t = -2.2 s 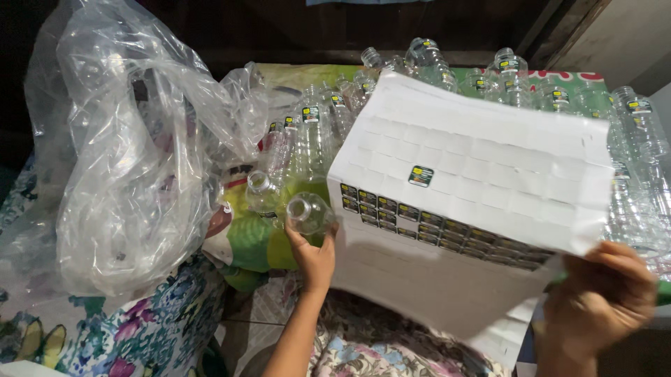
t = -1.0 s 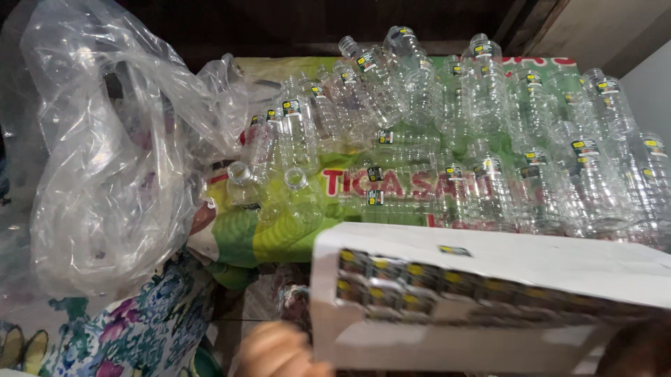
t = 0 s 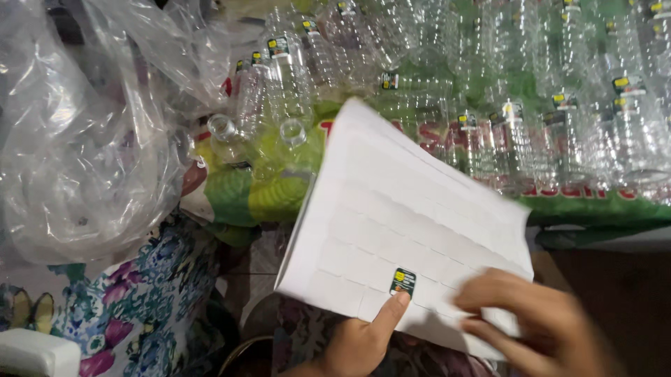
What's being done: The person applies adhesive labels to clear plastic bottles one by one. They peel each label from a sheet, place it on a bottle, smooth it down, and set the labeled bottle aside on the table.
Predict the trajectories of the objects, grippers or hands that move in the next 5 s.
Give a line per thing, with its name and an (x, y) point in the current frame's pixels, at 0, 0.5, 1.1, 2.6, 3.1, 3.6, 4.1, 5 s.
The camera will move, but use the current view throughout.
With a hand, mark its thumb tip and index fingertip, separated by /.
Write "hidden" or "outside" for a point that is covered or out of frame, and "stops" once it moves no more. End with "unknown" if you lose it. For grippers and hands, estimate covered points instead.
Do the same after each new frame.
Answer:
white label backing sheet: (404, 230) (362, 242) (384, 209) (411, 205) (407, 204) (439, 244) (437, 253) outside
black and yellow label sticker: (403, 283) (407, 278) hidden (455, 244) (459, 244) (498, 241) hidden hidden
left hand: (401, 299)/(409, 299) (392, 292)/(411, 292) (418, 250)/(430, 246) (434, 257)/(415, 287) (438, 260)/(425, 290) (435, 292)/(421, 318) (412, 345)/(427, 350) outside
right hand: (481, 334)/(478, 314) (409, 298)/(411, 263) (427, 258)/(439, 233) (473, 245)/(473, 234) (463, 253)/(468, 236) (524, 242)/(518, 227) (642, 286)/(627, 280) (444, 239)/(426, 226)

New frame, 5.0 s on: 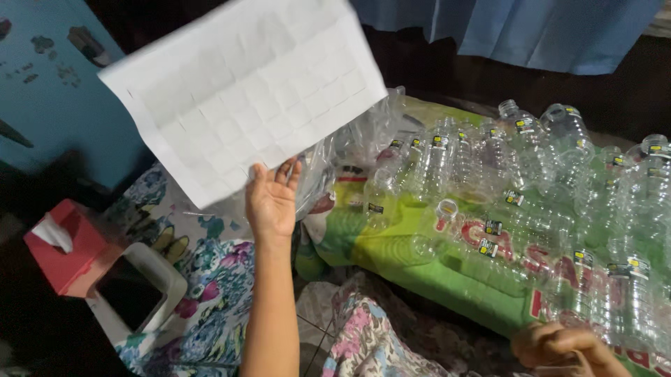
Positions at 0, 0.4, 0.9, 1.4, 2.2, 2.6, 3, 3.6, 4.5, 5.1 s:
white label backing sheet: (246, 94) (265, 133) (259, 144) (213, 69) (268, 136) stops
black and yellow label sticker: hidden hidden (483, 321) (477, 323) (423, 274) (487, 243) (494, 250) (482, 262) (491, 276) (445, 249)
clear plastic bottle: (433, 232) (433, 232) (433, 232) (433, 232) (433, 232) (433, 232) (429, 230) (456, 289) (459, 292) (474, 266)
left hand: (255, 166)/(266, 154) (278, 174)/(294, 178) (292, 182)/(306, 182) (242, 91)/(243, 84) (331, 193)/(333, 195) (429, 251)/(408, 221) (446, 247)/(420, 211) (442, 289)/(469, 258) (452, 300)/(480, 271) (477, 293)/(458, 245)
right hand: (571, 367)/(552, 345) (519, 343)/(503, 337) (503, 318)/(485, 311) (495, 317)/(479, 315) (447, 273)/(435, 273) (497, 260)/(502, 246) (499, 272)/(509, 251) (490, 272)/(487, 261) (489, 279)/(484, 277) (454, 291)/(465, 259)

